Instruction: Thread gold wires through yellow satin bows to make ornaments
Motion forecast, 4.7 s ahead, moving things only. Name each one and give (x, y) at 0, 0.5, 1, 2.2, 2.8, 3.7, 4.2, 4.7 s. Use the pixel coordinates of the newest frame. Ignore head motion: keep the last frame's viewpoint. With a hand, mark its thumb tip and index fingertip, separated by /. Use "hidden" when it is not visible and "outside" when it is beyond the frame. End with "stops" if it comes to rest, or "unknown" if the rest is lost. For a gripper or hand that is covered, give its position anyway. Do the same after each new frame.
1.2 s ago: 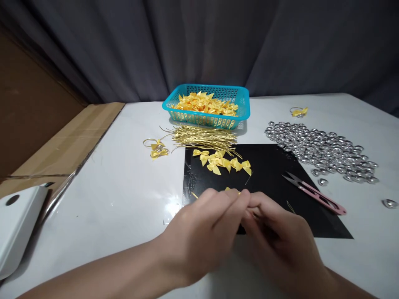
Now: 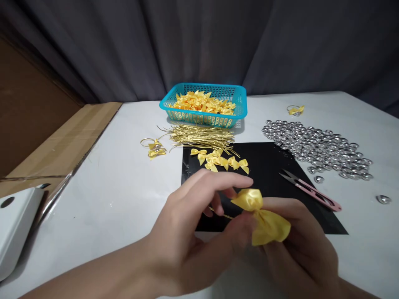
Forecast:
yellow satin bow: (259, 216) (258, 219) (256, 234) (248, 223) (249, 203) (230, 197) (229, 194) (233, 203)
needle with yellow thread: hidden hidden hidden hidden hidden (239, 208) (234, 211) (228, 214)
left hand: (244, 216)/(259, 183) (262, 231)/(258, 209) (267, 242)/(266, 234) (240, 222)/(252, 222) (243, 215)/(253, 199) (224, 195)/(228, 195) (229, 198)/(231, 190) (220, 199)/(230, 201)
right hand: (259, 216)/(253, 214) (258, 218)/(251, 218) (251, 232)/(249, 231) (253, 226)/(238, 218) (249, 212)/(243, 212) (247, 220)/(247, 213) (234, 233)/(233, 199) (241, 229)/(237, 204)

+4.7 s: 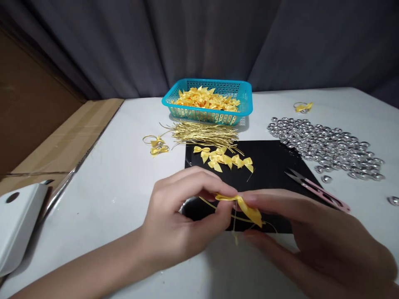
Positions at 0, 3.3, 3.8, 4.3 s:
yellow satin bow: (240, 203) (243, 202) (206, 177) (128, 174)
needle with yellow thread: (235, 214) hidden (273, 205) outside
left hand: (226, 198)/(238, 201) (237, 213)/(249, 208) (198, 180)/(206, 178) (129, 172)/(127, 166)

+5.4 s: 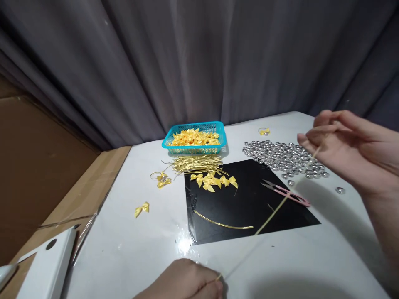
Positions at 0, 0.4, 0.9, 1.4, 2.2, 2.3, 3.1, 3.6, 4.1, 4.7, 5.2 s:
needle with yellow thread: (325, 133) (272, 151) (237, 172) (235, 174) (235, 179) (235, 178) (237, 175) (236, 177) (237, 173) (234, 178) (235, 177)
left hand: (223, 280)/outside (224, 203)/(215, 209) (227, 182)/(227, 179) (229, 176)/(227, 179) (232, 184)/(230, 194) (233, 184)/(230, 194) (229, 179)/(229, 184) (228, 179)/(222, 182) (226, 178)/(221, 179) (234, 180)/(226, 179) (222, 177)/(223, 180)
right hand: (332, 115)/(326, 123) (278, 138)/(274, 143) (235, 172)/(238, 175) (233, 175)/(235, 177) (233, 179)/(233, 181) (234, 178)/(233, 179) (235, 172)/(235, 176) (233, 175)/(236, 180) stops

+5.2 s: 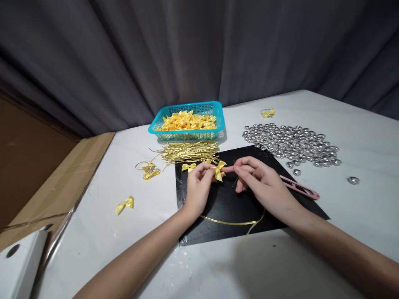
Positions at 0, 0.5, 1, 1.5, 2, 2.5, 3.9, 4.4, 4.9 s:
yellow satin bow: (219, 170) (226, 174) (224, 173) (222, 170) (224, 173) (225, 175) (224, 177) stops
left hand: (217, 168)/(218, 171) (230, 173)/(226, 174) (227, 171)/(223, 171) (226, 168)/(217, 169) (227, 176)/(229, 171) (224, 175)/(231, 174) (230, 181)/(233, 175) stops
right hand: (232, 164)/(235, 170) (227, 172)/(228, 175) (228, 173)/(229, 176) (232, 167)/(232, 170) (239, 168)/(238, 170) (241, 169)/(239, 172) (237, 177)/(230, 177) stops

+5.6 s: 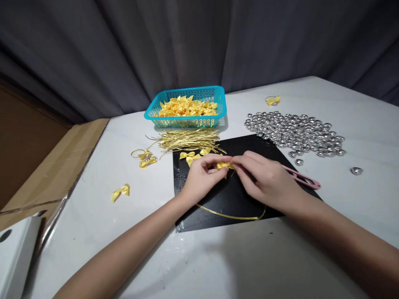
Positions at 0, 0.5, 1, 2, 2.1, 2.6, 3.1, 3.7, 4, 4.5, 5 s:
yellow satin bow: (224, 165) (225, 166) (225, 166) (224, 166) (224, 166) (224, 167) (224, 169) (221, 165) (220, 171) (211, 165) (217, 165)
needle with yellow thread: (231, 163) (232, 163) (232, 163) (231, 163) (231, 163) (231, 165) (230, 168) (230, 166) (230, 169) stops
left hand: (230, 169)/(233, 162) (230, 170)/(233, 163) (230, 169)/(233, 163) (230, 167)/(235, 161) (230, 168)/(236, 162) (228, 168)/(236, 162) (228, 169)/(240, 164) (227, 167)/(234, 159) (226, 170)/(237, 165) (217, 162)/(228, 158) (217, 163)/(229, 160)
right hand: (240, 167)/(228, 165) (239, 166)/(229, 164) (238, 166)/(228, 164) (235, 165)/(239, 171) (235, 166)/(240, 173) (239, 171)/(234, 174) (236, 173)/(229, 174) (235, 170)/(238, 183) (234, 173)/(230, 180) (233, 170)/(234, 181) (231, 174)/(235, 184)

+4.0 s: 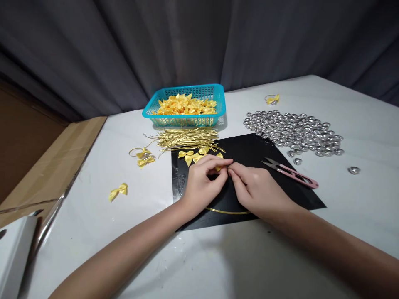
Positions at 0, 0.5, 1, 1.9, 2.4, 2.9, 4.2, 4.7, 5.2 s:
yellow satin bow: (219, 169) (209, 164) (216, 164) (229, 164) (225, 160) (230, 163) (230, 166) (228, 169) (233, 170)
needle with yellow thread: (228, 168) (228, 169) (227, 170) (226, 169) (225, 168) (227, 171) (232, 177) (234, 179) (237, 181)
left hand: (225, 168)/(236, 164) (216, 161)/(227, 157) (215, 161)/(228, 159) (223, 168)/(231, 159) (222, 165)/(221, 162) (223, 168)/(227, 169) (223, 169)/(227, 171) (229, 175)/(231, 176) (231, 177)/(232, 178)
right hand: (233, 172)/(229, 179) (232, 169)/(232, 180) (230, 173)/(234, 183) (225, 172)/(229, 183) (226, 170)/(224, 178) (228, 172)/(228, 181) (236, 165)/(233, 165) (236, 166)/(234, 170) (241, 162)/(240, 166)

